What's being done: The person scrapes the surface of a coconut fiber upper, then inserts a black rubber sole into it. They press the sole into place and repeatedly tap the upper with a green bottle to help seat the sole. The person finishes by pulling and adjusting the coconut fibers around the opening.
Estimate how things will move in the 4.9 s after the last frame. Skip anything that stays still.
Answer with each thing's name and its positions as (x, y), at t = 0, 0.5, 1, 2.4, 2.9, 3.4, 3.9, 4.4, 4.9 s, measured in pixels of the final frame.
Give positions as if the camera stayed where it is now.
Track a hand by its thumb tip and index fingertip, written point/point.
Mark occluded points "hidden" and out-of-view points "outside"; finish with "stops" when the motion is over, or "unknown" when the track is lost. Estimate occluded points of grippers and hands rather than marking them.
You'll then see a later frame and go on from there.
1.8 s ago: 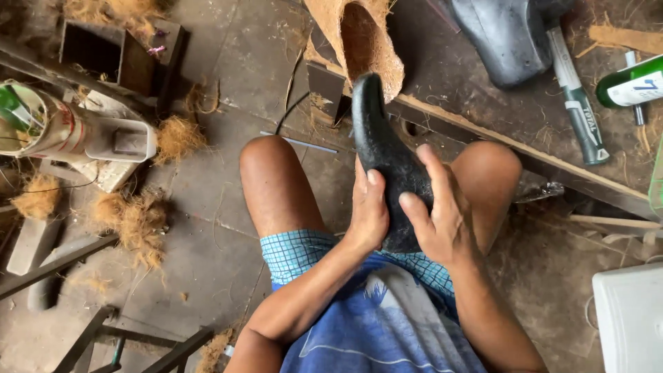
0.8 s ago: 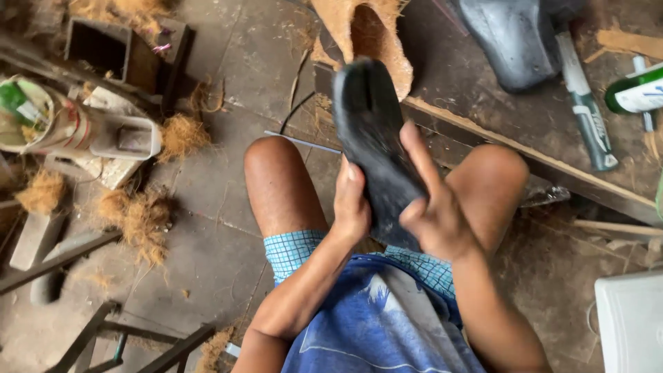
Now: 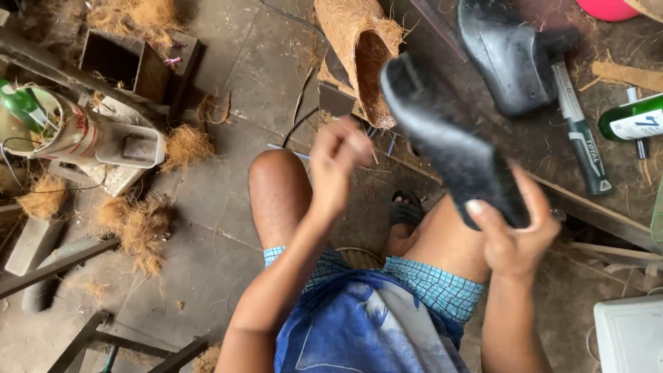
black shoe last: (456, 145) (432, 137) (418, 133) (430, 141) (462, 117) (450, 94) (423, 113) (409, 113) (396, 115)
coconut fiber shoe upper: (358, 44) (372, 31) (368, 3) (380, 41) (427, 50) (415, 45) (402, 74) (390, 72) (384, 76)
left hand: (363, 139)/(359, 139) (353, 3)/outside (357, 14)/(354, 16) outside (406, 7)/(440, 16) (431, 62)/(447, 75) (405, 90)/(429, 105) (393, 105)/(417, 119) (379, 145)/(399, 136)
right hand: (480, 200)/(512, 164) (460, 171)/(471, 146) (436, 166)/(453, 143) (455, 167)/(467, 142) (465, 135)/(481, 115) (461, 107)/(483, 86) (414, 133)/(445, 96) (397, 134)/(435, 91) (377, 143)/(406, 97)

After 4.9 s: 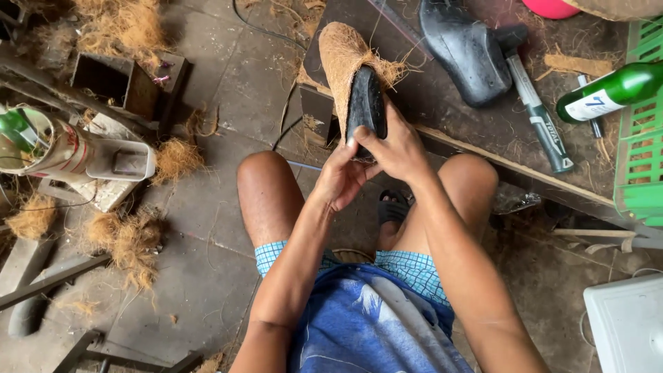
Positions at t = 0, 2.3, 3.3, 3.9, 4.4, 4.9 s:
black shoe last: (366, 106) (323, 106) (323, 89) (340, 89) (344, 85) (343, 99)
coconut fiber shoe upper: (349, 67) (343, 45) (356, 50) (362, 54) (353, 54) (353, 70)
green glass bottle with label: (609, 93) hidden (401, 28) (401, 23) (387, 30) (382, 40)
left hand: (352, 133)/(371, 125) (321, 128)/(319, 105) (320, 115)/(312, 77) (322, 109)/(322, 59) (324, 101)/(320, 62) (322, 92)/(319, 71)
right hand: (349, 130)/(374, 90) (632, 148)/(617, 149) (397, 89)/(416, 32) (431, 74)/outside (408, 99)/(402, 41) (416, 94)/(409, 31)

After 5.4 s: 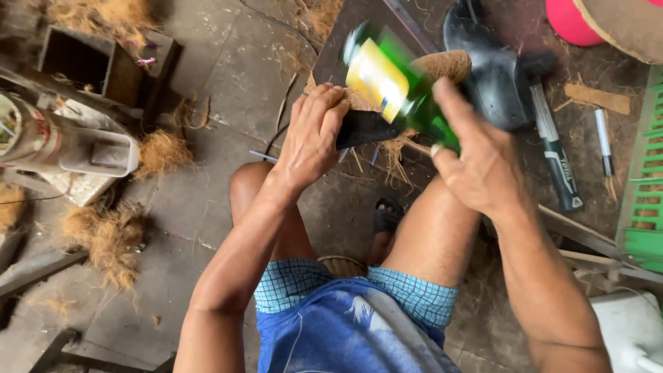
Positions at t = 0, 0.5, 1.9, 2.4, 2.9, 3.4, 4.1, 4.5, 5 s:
black shoe last: (365, 128) (343, 84) (336, 86) (328, 85) hidden hidden hidden hidden hidden
coconut fiber shoe upper: (430, 70) (398, 66) (359, 63) (392, 48) (398, 64) (377, 111) (380, 122) (371, 118) (359, 137)
green glass bottle with label: (394, 85) (462, 31) (393, 67) (365, 105) (367, 130) (462, 53) (540, 60) (488, 54) (406, 89)
left hand: (338, 122)/(346, 105) (338, 110)/(329, 72) (332, 88)/(336, 111) (332, 101)/(348, 117) (335, 111)/(363, 118) (334, 151)/(356, 147) (323, 157)/(349, 154) (320, 166)/(359, 171) (321, 175)/(357, 182)
right hand: (440, 154)/(441, 87) (473, 84)/(508, 44) (392, 145)/(432, 88) (375, 169)/(395, 128) (387, 186)/(410, 152) (442, 131)/(479, 95) (569, 134)/(601, 67) (498, 113)/(512, 81) (423, 150)/(426, 117)

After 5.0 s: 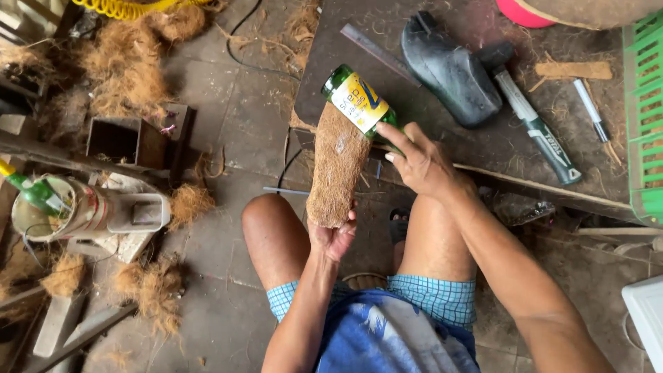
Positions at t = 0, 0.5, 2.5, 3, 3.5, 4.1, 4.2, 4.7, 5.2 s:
black shoe last: hidden (313, 189) (321, 128) (314, 126) (341, 122) (347, 123) (349, 126) (360, 136) (325, 111)
coconut fiber shoe upper: (339, 155) (333, 140) (328, 76) (324, 81) (352, 76) (354, 72) (355, 72) (370, 88) (359, 86)
green glass bottle with label: (363, 106) (451, 79) hidden hidden hidden (439, 113) (437, 113) (443, 52) (392, 57)
left hand: (313, 195)/(346, 195) (309, 190)/(302, 167) (319, 135)/(309, 116) (319, 133)/(299, 115) (352, 141)/(317, 113) (333, 138)/(353, 140) (336, 138)/(348, 144) (345, 149)/(330, 132) (294, 118)/(284, 115)
right hand: (393, 154)/(385, 125) (479, 83)/(487, 63) unknown

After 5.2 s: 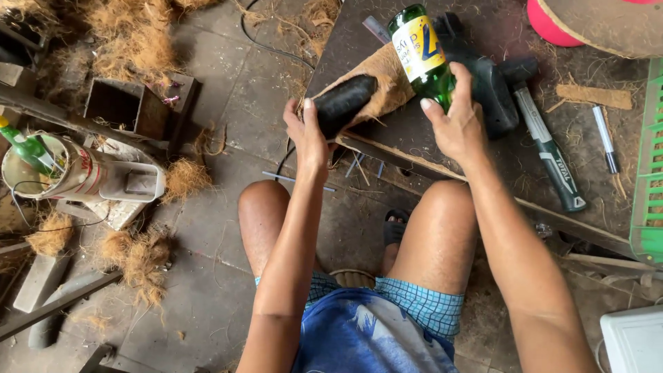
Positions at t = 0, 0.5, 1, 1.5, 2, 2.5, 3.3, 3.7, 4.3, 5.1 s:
black shoe last: (344, 104) (341, 80) (347, 92) (345, 93) (334, 91) (341, 116) (335, 128) (385, 145) (394, 154) (359, 132)
coconut fiber shoe upper: (383, 83) (379, 74) (382, 68) (372, 85) (375, 69) (374, 53) (346, 68) (388, 73) (344, 106) (271, 107)
green glass bottle with label: (423, 57) (422, 44) (423, 32) (361, 44) (458, 56) (381, 120) (391, 114) (476, 66) (459, 72) (362, 120)
left hand: (312, 108)/(300, 102) (346, 87)/(326, 83) (351, 104)/(334, 86) (348, 113)/(327, 90) (335, 94)/(325, 83) (344, 116)/(331, 108) (338, 131)/(322, 117) (360, 179)/(355, 146) (346, 132)/(335, 102) (287, 134)/(265, 113)
right hand: (429, 102)/(453, 67) (425, 92)/(450, 43) (439, 86)/(447, 22) (421, 90)/(376, 41) (446, 120)/(458, 99) (388, 166)/(420, 134) (398, 172)/(418, 150) (424, 98)/(424, 90) (421, 133)/(444, 111) (368, 185)/(390, 171)

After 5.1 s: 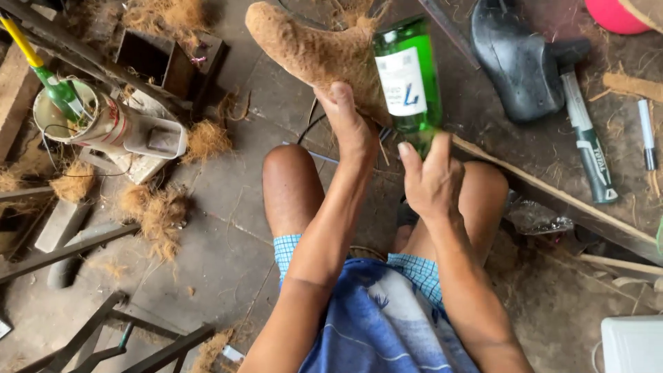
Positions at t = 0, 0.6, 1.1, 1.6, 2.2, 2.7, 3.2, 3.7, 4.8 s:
black shoe last: (404, 94) (379, 74) (355, 72) (353, 108) (352, 148) (350, 166) (341, 164) (338, 139) (335, 112)
coconut fiber shoe upper: (323, 57) (313, 62) (301, 62) (312, 66) (332, 71) (357, 54) (344, 56) (331, 74) (329, 68)
green glass bottle with label: (408, 83) (438, 105) (425, 140) (404, 73) (506, 33) (399, 94) (381, 116) (399, 123) (423, 114)
left hand: (339, 83)/(313, 65) (307, 85)/(314, 60) (288, 66)/(330, 41) (325, 89)/(296, 61) (297, 97)/(358, 82) (315, 96)/(377, 85) (304, 98)/(382, 80) (306, 89)/(376, 68) (299, 86)/(352, 57)
right hand: (405, 150)/(428, 140) (420, 162)/(439, 161) (434, 180)/(463, 149) (407, 148)/(419, 135) (498, 99)/(502, 96) (446, 139)/(449, 117) (406, 170)/(422, 163) (411, 176)/(428, 167) (418, 176)/(417, 187)

